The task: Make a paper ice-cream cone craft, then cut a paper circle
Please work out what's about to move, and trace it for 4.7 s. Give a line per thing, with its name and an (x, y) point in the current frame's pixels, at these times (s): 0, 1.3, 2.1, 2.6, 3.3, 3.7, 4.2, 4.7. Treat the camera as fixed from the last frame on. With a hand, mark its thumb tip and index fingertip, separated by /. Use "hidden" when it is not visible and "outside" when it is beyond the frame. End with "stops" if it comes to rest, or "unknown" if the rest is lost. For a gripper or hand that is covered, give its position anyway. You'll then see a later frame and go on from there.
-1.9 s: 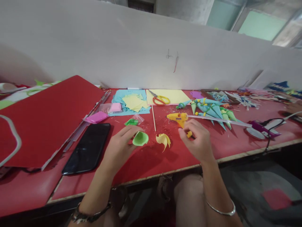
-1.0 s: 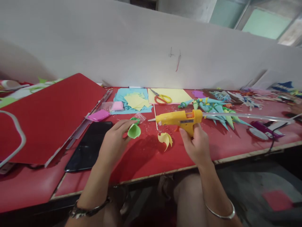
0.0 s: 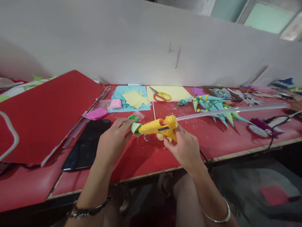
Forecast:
light green paper cone: (135, 129) (139, 128) (142, 128) (143, 129) (133, 128) (133, 128) (129, 135) (130, 134)
yellow hot glue gun: (162, 127) (166, 123) (168, 122) (170, 123) (168, 126) (168, 124) (165, 127) (167, 128)
left hand: (131, 129)/(134, 122) (134, 131)/(135, 127) (142, 134)/(138, 134) (145, 135)/(140, 136) (140, 130)/(137, 130) (135, 130)/(135, 128) (127, 129)/(128, 132) (124, 130)/(125, 132)
right hand: (167, 136)/(168, 128) (175, 133)/(172, 125) (176, 131)/(175, 126) (169, 132)/(177, 126) (166, 135)/(173, 129) (164, 137)/(172, 129) (168, 144)/(171, 137) (177, 140)/(174, 135)

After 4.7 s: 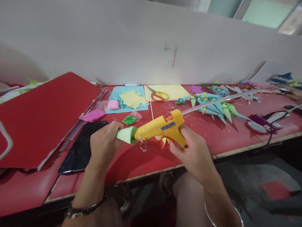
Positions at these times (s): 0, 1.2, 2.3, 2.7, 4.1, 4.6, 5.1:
light green paper cone: (126, 135) (131, 132) (132, 133) (132, 131) (135, 132) (126, 134) (126, 134)
yellow hot glue gun: (163, 127) (168, 123) (166, 126) (181, 115) (187, 119) stops
yellow curled paper swirl: (163, 140) (163, 140) (163, 140) (163, 140) (161, 137) (148, 149) (146, 152)
left hand: (121, 131)/(121, 133) (133, 134)/(124, 141) (133, 136)/(129, 140) (131, 134)/(129, 136) (136, 138)/(137, 122) (149, 139)/(154, 132) (155, 154)/(153, 151)
right hand: (173, 140)/(170, 135) (175, 135)/(175, 123) (174, 137)/(173, 127) (179, 125)/(185, 117) (162, 130)/(158, 130) (155, 141)/(150, 143) (154, 144)/(148, 147)

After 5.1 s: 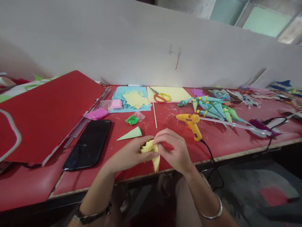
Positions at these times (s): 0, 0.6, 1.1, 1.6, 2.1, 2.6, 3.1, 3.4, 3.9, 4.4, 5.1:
yellow curled paper swirl: (152, 150) (152, 141) (153, 141) (151, 141) (151, 140) (153, 141) (151, 145) (152, 141) (154, 144) (153, 143) (148, 152)
left hand: (159, 153)/(157, 151) (158, 148)/(160, 129) (149, 147)/(157, 129) (148, 143)/(154, 140) (151, 142)/(152, 144) (154, 144)/(154, 144) (154, 148)/(151, 151) (151, 146)/(156, 144) (153, 146)/(154, 146) (153, 145)/(155, 146) (151, 160)/(149, 163)
right hand: (159, 143)/(153, 146) (157, 140)/(154, 140) (150, 148)/(150, 139) (154, 144)/(149, 140) (148, 148)/(147, 134) (154, 143)/(147, 137) (155, 147)/(147, 144) (150, 148)/(148, 135) (152, 146)/(147, 144) (156, 147)/(147, 144) (147, 160)/(142, 156)

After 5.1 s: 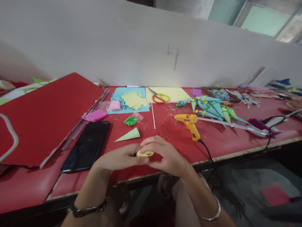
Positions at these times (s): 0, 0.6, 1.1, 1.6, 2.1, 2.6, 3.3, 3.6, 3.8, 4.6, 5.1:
light green paper cone: (130, 135) (130, 135) (130, 135) (130, 135) (130, 135) (130, 135) (130, 135) (135, 137) (140, 134) (150, 139) (148, 138)
yellow curled paper swirl: (145, 153) (151, 144) (155, 136) (156, 137) (153, 138) (155, 139) (161, 133) (162, 133) (161, 134) (160, 134) (159, 137)
left hand: (149, 161)/(146, 164) (149, 141)/(148, 152) (152, 141)/(153, 133) (154, 138)/(154, 133) (153, 133)/(153, 133) (152, 133)/(153, 133) (140, 140)/(137, 127) (138, 139)/(137, 140) (144, 137)/(143, 141) (153, 141)/(152, 139) (153, 141)/(153, 138)
right hand: (144, 161)/(139, 158) (148, 149)/(146, 147) (153, 141)/(153, 137) (154, 140)/(150, 138) (153, 141)/(148, 135) (152, 141)/(150, 139) (158, 136)/(158, 135) (160, 135)/(161, 133) (158, 135)/(161, 133) (157, 135)/(161, 134) (154, 139)/(155, 139)

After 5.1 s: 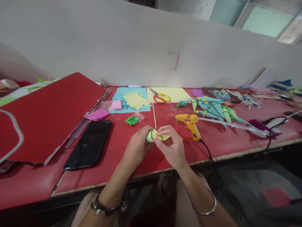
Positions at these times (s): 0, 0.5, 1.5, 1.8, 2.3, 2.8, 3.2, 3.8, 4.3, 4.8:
light green paper cone: (150, 136) (149, 138) (151, 140) (151, 140) (152, 140) (153, 139) (150, 141) (162, 136) (154, 140) (154, 142)
yellow curled paper swirl: (160, 136) (159, 139) (160, 139) (159, 138) (158, 138) (156, 140) (153, 142) (160, 133) (149, 134) (149, 135)
left hand: (154, 140)/(154, 138) (150, 141)/(153, 138) (152, 141)/(154, 136) (158, 142)/(159, 135) (161, 142)/(158, 129) (158, 140)/(156, 128) (157, 141)/(153, 125) (147, 136)/(150, 122) (147, 133)/(152, 127) (148, 133)/(153, 130)
right hand: (156, 138)/(156, 138) (155, 143)/(152, 142) (155, 142)/(154, 140) (152, 147)/(156, 132) (152, 146)/(159, 123) (151, 147)/(153, 126) (148, 149)/(152, 126) (155, 141)/(155, 131) (146, 145)/(145, 137) (147, 145)/(147, 146)

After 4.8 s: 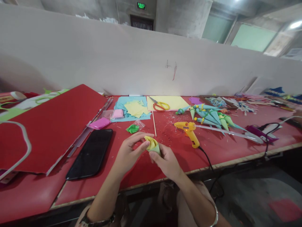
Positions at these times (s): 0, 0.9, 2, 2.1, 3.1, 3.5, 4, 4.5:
light green paper cone: (155, 149) (153, 144) (137, 140) (136, 140) (138, 140) (136, 143) (138, 144) (141, 142)
yellow curled paper swirl: (151, 143) (150, 135) (133, 129) (131, 129) (133, 130) (129, 134) (134, 135) (136, 133)
left hand: (150, 141)/(154, 138) (162, 147)/(159, 139) (150, 140)/(146, 145) (150, 140)/(146, 144) (153, 141)/(150, 141) (151, 140)/(150, 133) (153, 138)/(147, 131) (153, 138)/(147, 135)
right hand: (149, 153)/(148, 154) (150, 153)/(145, 142) (145, 159)/(142, 170) (146, 158)/(143, 169) (147, 156)/(141, 166) (145, 154)/(138, 162) (145, 158)/(140, 160) (144, 155)/(140, 162)

